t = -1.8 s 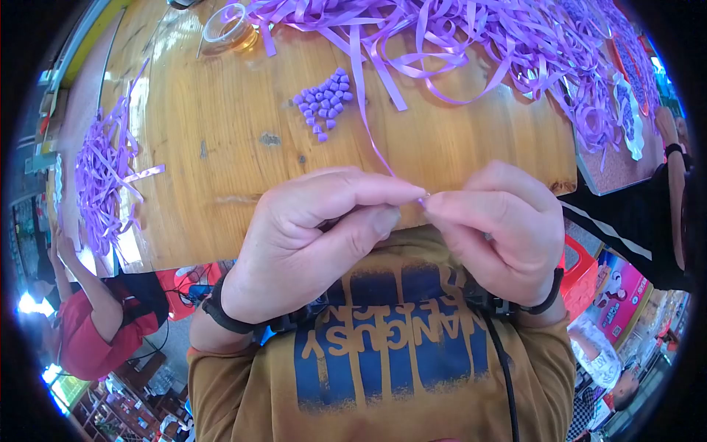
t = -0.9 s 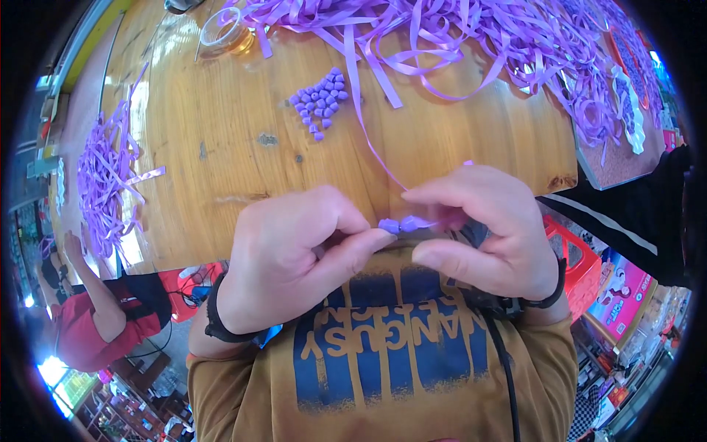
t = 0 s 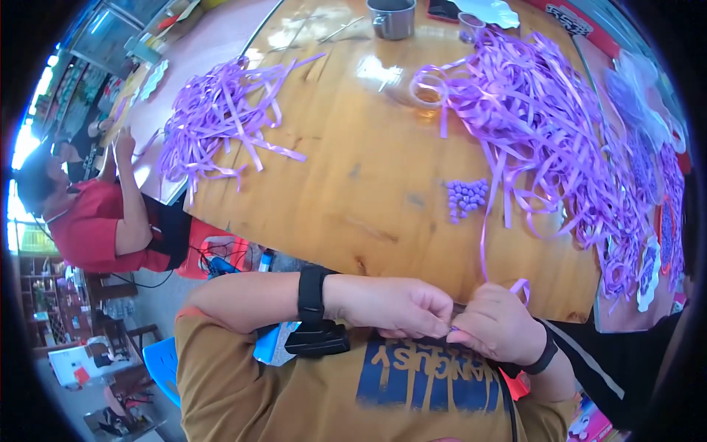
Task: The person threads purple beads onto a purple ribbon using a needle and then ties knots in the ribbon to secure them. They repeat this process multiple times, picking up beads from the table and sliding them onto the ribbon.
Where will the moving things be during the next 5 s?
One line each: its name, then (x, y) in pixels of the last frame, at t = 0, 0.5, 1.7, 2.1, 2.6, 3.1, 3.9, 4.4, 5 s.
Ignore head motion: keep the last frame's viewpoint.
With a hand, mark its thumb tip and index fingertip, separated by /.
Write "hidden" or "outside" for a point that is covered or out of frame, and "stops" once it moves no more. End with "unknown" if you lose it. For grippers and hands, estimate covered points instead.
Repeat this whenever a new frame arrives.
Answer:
purple satin ribbon: (484, 254) (464, 249) (532, 232) (519, 237) (525, 237) (527, 235) (492, 231) (412, 175) (315, 129)
thin metal needle: hidden hidden (394, 248) (460, 293) (465, 299) (473, 302) (485, 308) hidden hidden
left hand: (447, 331)/(434, 336) (345, 240)/(363, 231) (377, 258)/(395, 249) (445, 304)/(466, 295) (456, 304)/(468, 299) (472, 309)/(484, 253) (470, 323)/(474, 312) (275, 90)/(290, 103) (147, 55)/(161, 51)
right hand: (451, 341)/(463, 329) (535, 282)/(529, 296) (585, 285)/(599, 252) (480, 301)/(471, 271) (494, 296)/(494, 293) (509, 320)/(513, 253) (493, 321)/(496, 274) (482, 275)/(493, 232) (423, 285)/(439, 223)

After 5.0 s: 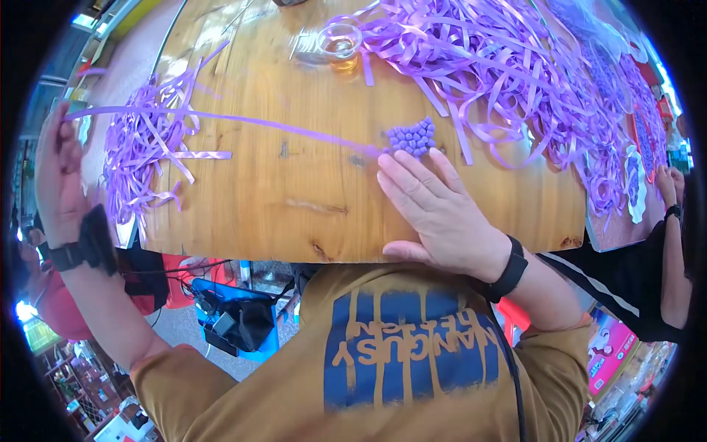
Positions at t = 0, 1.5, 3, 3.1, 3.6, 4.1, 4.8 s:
thin metal needle: hidden (395, 191) (390, 195) (384, 203) (428, 231) (455, 246) (473, 265)
small purple bead: hidden hidden hidden hidden (448, 222) (468, 246) (492, 263)
left hand: (56, 116)/(68, 106) (387, 199)/(385, 196) (371, 210)/(371, 205) (366, 217)/(366, 212) (404, 240)/(409, 230) (434, 250)/(443, 246) (461, 262)/(483, 256)
right hand: (390, 249)/(388, 178) (447, 203)/(442, 173) (423, 197)/(419, 187) (424, 198)/(418, 188) (449, 233)/(445, 213) (467, 258)/(470, 242) (492, 273)/(494, 263)

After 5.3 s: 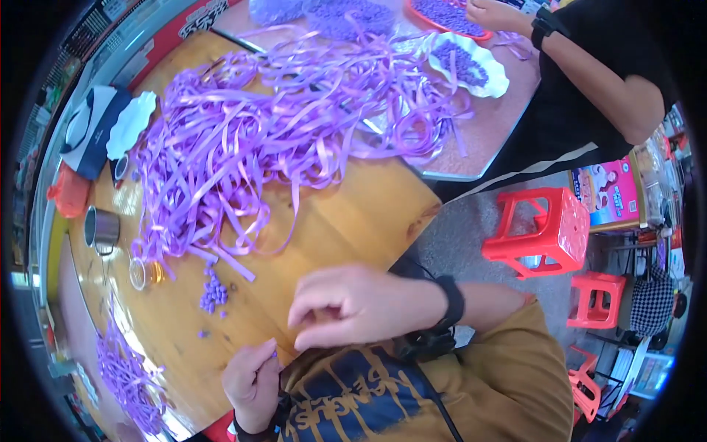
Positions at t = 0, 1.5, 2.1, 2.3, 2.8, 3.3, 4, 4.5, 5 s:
purple satin ribbon: hidden hidden hidden hidden (206, 297) (206, 297) (206, 297) (206, 297) (249, 294)
thin metal needle: hidden hidden (295, 321) (282, 340) (267, 349) (277, 337) (279, 355) (269, 358) (268, 360)
small purple bead: (274, 355) hidden hidden hidden hidden hidden hidden (265, 365) (265, 368)
large purple bead: hidden hidden (308, 293) (282, 327) (266, 340) (279, 330) (284, 348) (267, 363) (267, 365)
left hand: (273, 358)/(274, 348) (277, 355)/(283, 343) (279, 343)/(278, 321) (274, 356)/(268, 339) (264, 364)/(256, 349) (268, 355)/(267, 342) (277, 364)/(273, 352) (264, 370)/(264, 354) (265, 372)/(263, 357)
right hand: (310, 347)/(305, 331) (477, 58)/(473, 55) (318, 297)/(303, 283) (288, 331)/(276, 317) (270, 344)/(263, 333) (287, 335)/(277, 327) (289, 351)/(280, 348) (282, 311)/(255, 286) (353, 322)/(324, 312)

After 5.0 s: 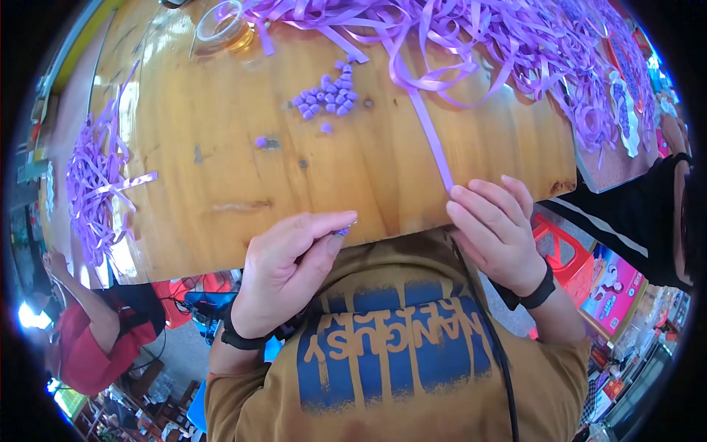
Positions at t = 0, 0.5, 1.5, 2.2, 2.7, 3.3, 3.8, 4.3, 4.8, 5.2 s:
purple satin ribbon: (426, 124) (468, 149) (437, 142) (445, 146) (455, 142) (458, 155) (454, 159) (439, 163) (443, 165) (466, 177)
thin metal needle: (350, 225) (372, 238) (413, 235) (394, 239) (394, 240) (385, 228) (381, 215) (385, 225) (382, 220) (378, 217)
small purple bead: (337, 233) (360, 241) hidden hidden hidden hidden (354, 226) hidden hidden hidden
large purple bead: (344, 231) (367, 240) (393, 239) (377, 241) (377, 246) (369, 233) (364, 224) (368, 231) (365, 227) (366, 220)
left hand: (330, 240)/(346, 217) (359, 248)/(373, 225) (385, 254)/(402, 211) (370, 256)/(394, 216) (364, 257)/(385, 219) (367, 245)/(393, 215) (362, 244)/(375, 193) (369, 251)/(385, 206) (366, 245)/(380, 210) (362, 232)/(384, 207)
right hand: (461, 233)/(457, 204) (484, 227)/(487, 221) (424, 244)/(418, 132) (417, 246)/(415, 153) (414, 244)/(416, 160) (418, 229)/(416, 213) (424, 219)/(423, 216) (421, 219)/(421, 217) (414, 214)/(416, 215) (412, 227)/(405, 222)

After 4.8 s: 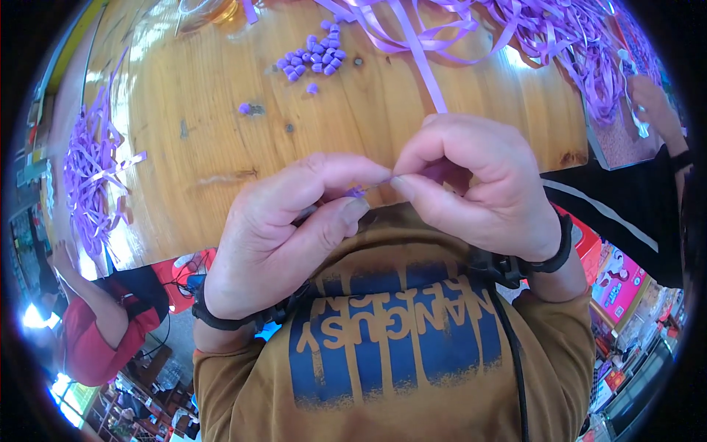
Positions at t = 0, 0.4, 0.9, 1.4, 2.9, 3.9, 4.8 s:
purple satin ribbon: (435, 95) (465, 114) (461, 114) (446, 117) (355, 114) (405, 94) (354, 82)
thin metal needle: (374, 185) (371, 181) (369, 193) (364, 211) (325, 201) (367, 197) (393, 178)
small purple bead: hidden hidden (357, 198) (375, 209) hidden hidden hidden
large purple bead: (356, 192) (357, 185) (376, 191) (394, 211) hidden (438, 188) (445, 175)
left hand: (357, 212)/(373, 173) (354, 199)/(378, 170) (354, 206)/(355, 168) (359, 223)/(346, 220) (312, 220)/(335, 189) (353, 212)/(351, 184) (385, 203)/(391, 181)
right hand: (412, 177)/(413, 178) (411, 194)/(401, 186) (416, 189)/(411, 177) (393, 238)/(385, 197) (387, 230)/(363, 157) (420, 199)/(420, 185) (448, 231)/(444, 115)

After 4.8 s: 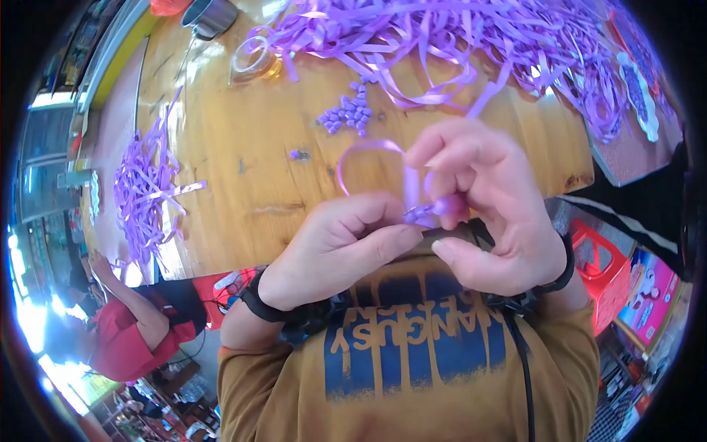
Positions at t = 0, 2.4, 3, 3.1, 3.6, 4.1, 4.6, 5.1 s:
thin metal needle: (411, 211) (387, 206) (399, 208) (401, 206) (393, 205) (386, 205) (381, 205) (376, 210)
small purple bead: (362, 133) (396, 194) (406, 207) (407, 203) hidden hidden hidden hidden
left hand: (405, 229)/(411, 214) (369, 219)/(376, 213) (393, 219)/(397, 211) (396, 220)/(401, 211) (373, 219)/(388, 201) (363, 216)/(371, 204) (375, 212)/(385, 196) (365, 223)/(376, 206)
right hand: (449, 248)/(430, 169) (408, 189)/(396, 182) (422, 208)/(413, 198) (420, 206)/(413, 199) (487, 177)/(487, 170) (641, 101)/(640, 104) (637, 104)/(636, 101) (645, 116)/(635, 93)

